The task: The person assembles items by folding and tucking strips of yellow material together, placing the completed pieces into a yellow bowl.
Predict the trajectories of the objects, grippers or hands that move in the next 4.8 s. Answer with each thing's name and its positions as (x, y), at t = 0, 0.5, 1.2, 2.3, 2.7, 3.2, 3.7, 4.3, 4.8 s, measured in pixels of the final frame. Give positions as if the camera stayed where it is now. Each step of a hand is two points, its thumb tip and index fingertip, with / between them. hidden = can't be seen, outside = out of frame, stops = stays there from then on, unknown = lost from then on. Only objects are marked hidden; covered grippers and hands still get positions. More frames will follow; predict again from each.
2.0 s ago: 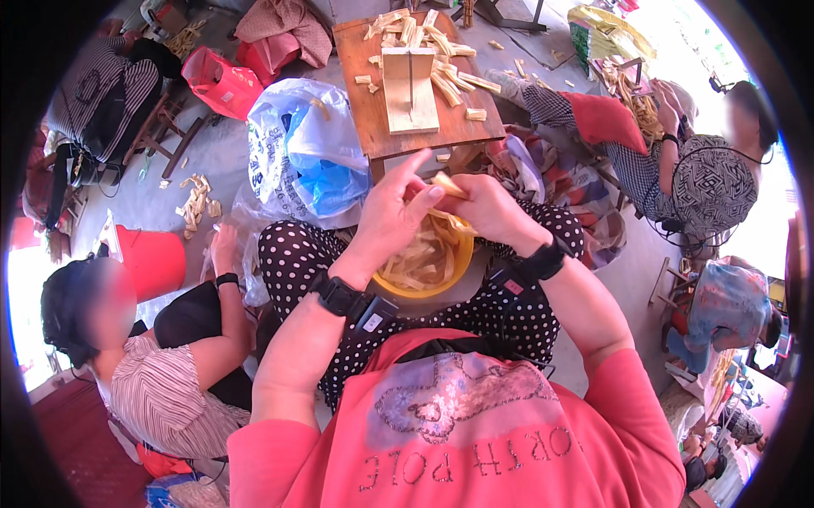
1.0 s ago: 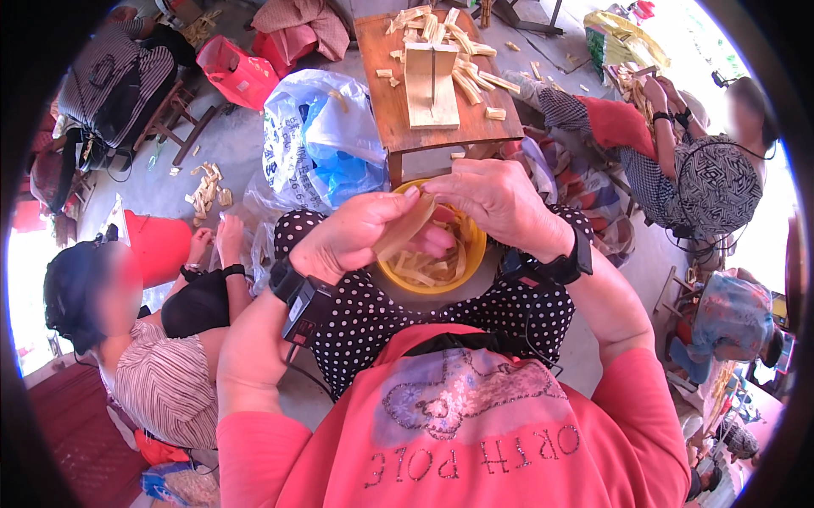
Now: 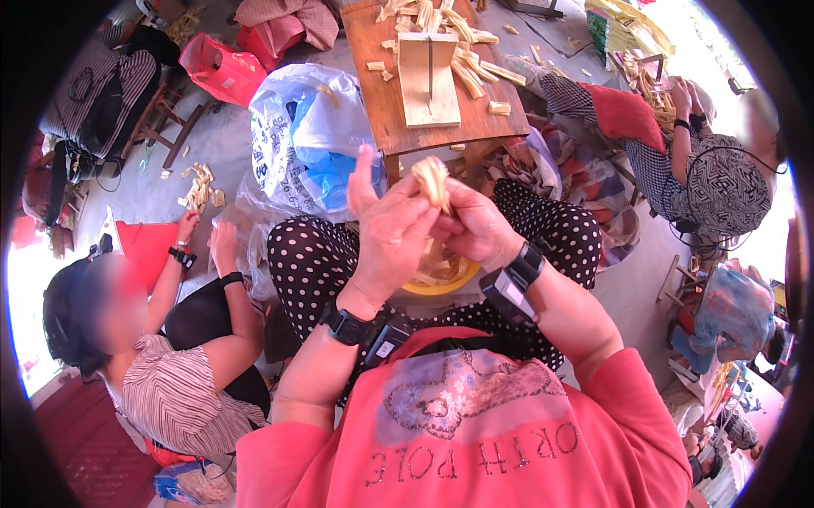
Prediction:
long pale yellow strip: (432, 184) (434, 178) (405, 185) (447, 161) (457, 131) (443, 54) (498, 111) (482, 156) (492, 221)
small yellow strip knot: hidden hidden hidden hidden hidden hidden (404, 48) (437, 134) hidden
left hand: (428, 217)/(438, 202) (422, 194)/(425, 180) (380, 192)/(374, 183) (433, 167)/(441, 161) (435, 138)/(439, 129) (407, 52)/(414, 52) (396, 51)/(401, 53) (445, 147)/(445, 132) (462, 231)/(463, 222)
right hand: (435, 188)/(420, 196) (456, 185)/(448, 184) (434, 186)/(438, 197) (451, 172)/(459, 172) (467, 125)/(462, 149) (453, 61)/(451, 56) (468, 54)/(470, 59) (467, 127)/(466, 145) (494, 211)/(485, 231)

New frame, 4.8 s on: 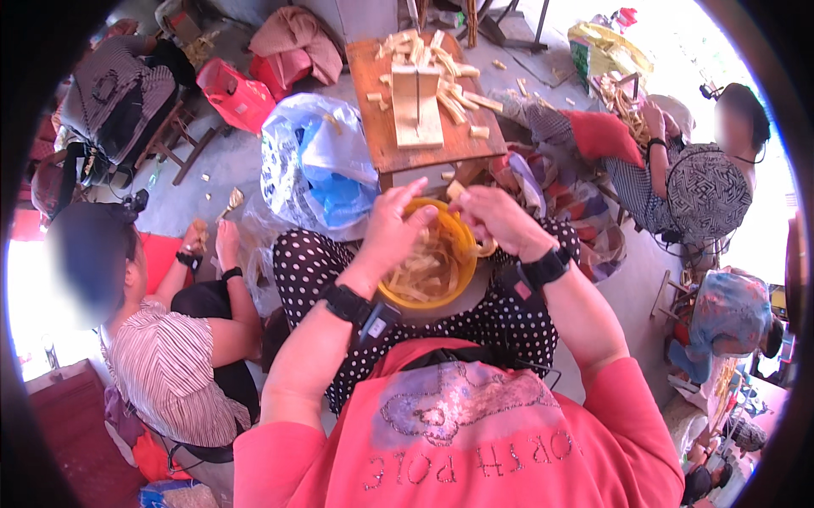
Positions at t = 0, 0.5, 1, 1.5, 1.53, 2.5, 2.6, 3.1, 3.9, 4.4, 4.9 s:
long pale yellow strip: (463, 210) (432, 244) (376, 260) (398, 222) (395, 215) (412, 188) (421, 191) (447, 179) (434, 194) (438, 209) (435, 192)
left hand: (439, 217)/(441, 212) (390, 241)/(402, 205) (376, 280)/(402, 275) (374, 234)/(387, 215) (375, 233)/(388, 214) (413, 199)/(425, 190) (422, 198)/(434, 190) (444, 191)/(453, 180) (436, 212)/(438, 211) (431, 211)/(434, 205) (431, 204)/(430, 197)
right hand: (464, 201)/(458, 218) (458, 241)/(462, 252) (420, 256)/(417, 284) (406, 219)/(386, 228) (410, 213)/(390, 218) (436, 197)/(425, 193) (445, 195)/(437, 192) (448, 188)/(444, 210) (443, 190)/(448, 196) (433, 197)/(432, 191) (437, 196)/(432, 185)

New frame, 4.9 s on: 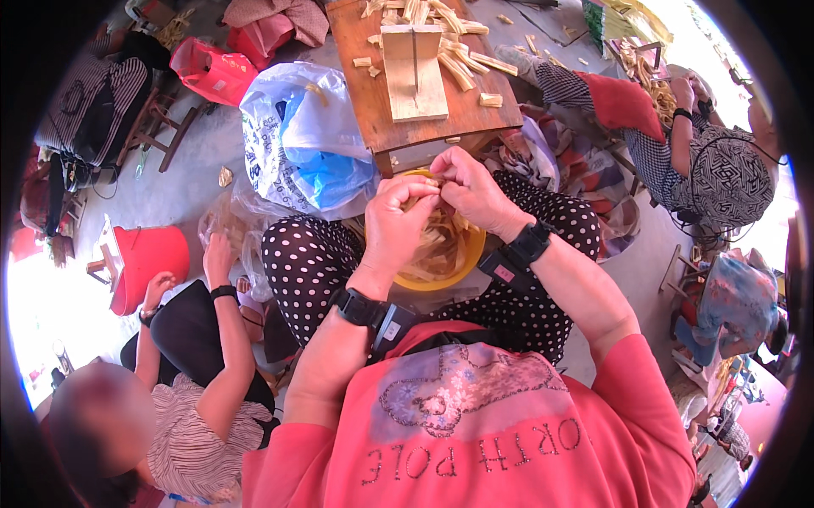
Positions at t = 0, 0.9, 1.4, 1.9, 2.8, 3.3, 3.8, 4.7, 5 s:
long pale yellow strip: (439, 188) (413, 173) (418, 151) (428, 56) (476, 156) (460, 277) (318, 485) (397, 231) (381, 195)
left hand: (433, 205)/(432, 196) (381, 184)/(384, 189) (402, 158)/(406, 141) (381, 61)/(386, 61) (405, 180)/(409, 167) (353, 268)/(371, 251) outside/(271, 467) (393, 266)/(403, 256) (373, 233)/(384, 212)
right hand: (441, 191)/(434, 176) (441, 183)/(447, 184) (430, 152)/(429, 156) (437, 58)/(435, 60) (496, 88)/(489, 91) (504, 292)/(488, 297) (404, 488)/(414, 443) (392, 222)/(374, 252) (409, 196)/(394, 196)

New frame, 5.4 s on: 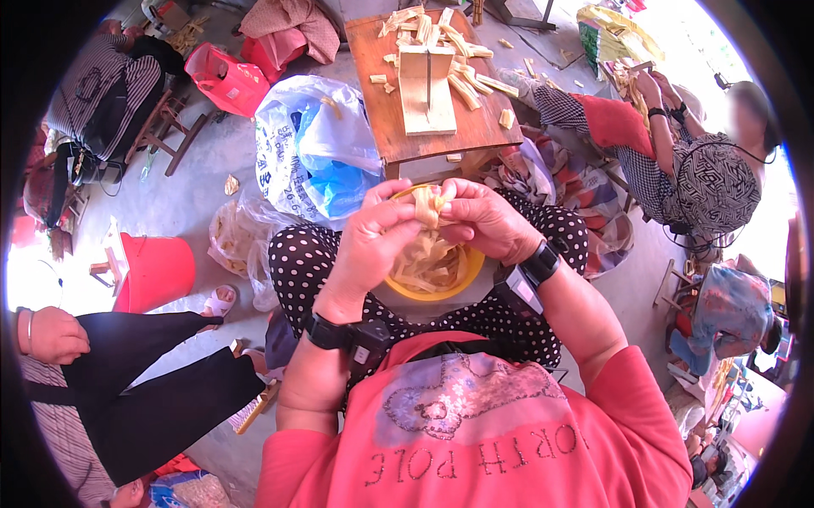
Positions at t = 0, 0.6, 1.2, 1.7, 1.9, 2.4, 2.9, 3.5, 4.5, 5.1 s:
long pale yellow strip: (429, 207) (422, 197) (431, 187) (433, 189) (428, 182) (438, 169) (443, 83) (487, 124) (498, 221) (477, 250)
left hand: (417, 229)/(429, 217) (426, 219)/(417, 218) (428, 204)/(424, 198) (425, 193)/(426, 192) (394, 184)/(397, 185) (422, 178)/(432, 168) (408, 86)/(413, 82) (410, 82)/(416, 78) (486, 228)/(486, 226) (463, 269)/(464, 259)
right hand: (443, 207)/(449, 210) (427, 203)/(429, 195) (431, 188)/(435, 182) (437, 193)/(436, 183) (449, 194)/(449, 195) (452, 179)/(453, 179) (461, 94)/(464, 97) (468, 80)/(473, 93) (497, 234)/(500, 235) (483, 269)/(482, 262)

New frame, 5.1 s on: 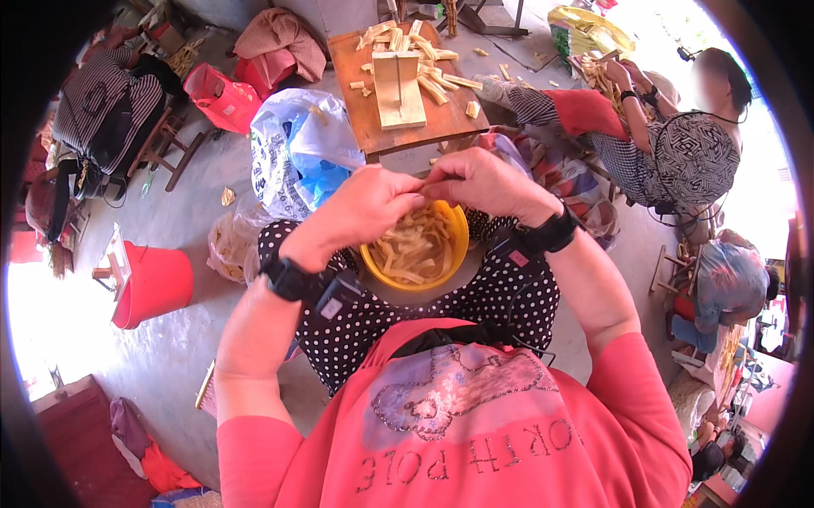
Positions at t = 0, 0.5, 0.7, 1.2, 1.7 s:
long pale yellow strip: (426, 188) (400, 168) (412, 176) (395, 155) (405, 167)
left hand: (416, 204)/(419, 201) (390, 178)/(408, 170) (403, 194)/(414, 184) (376, 172)/(387, 161) (397, 181)/(400, 168)
right hand: (431, 199)/(432, 198) (417, 187)/(407, 209) (404, 190)/(395, 204) (415, 156)/(404, 152) (410, 178)/(414, 177)

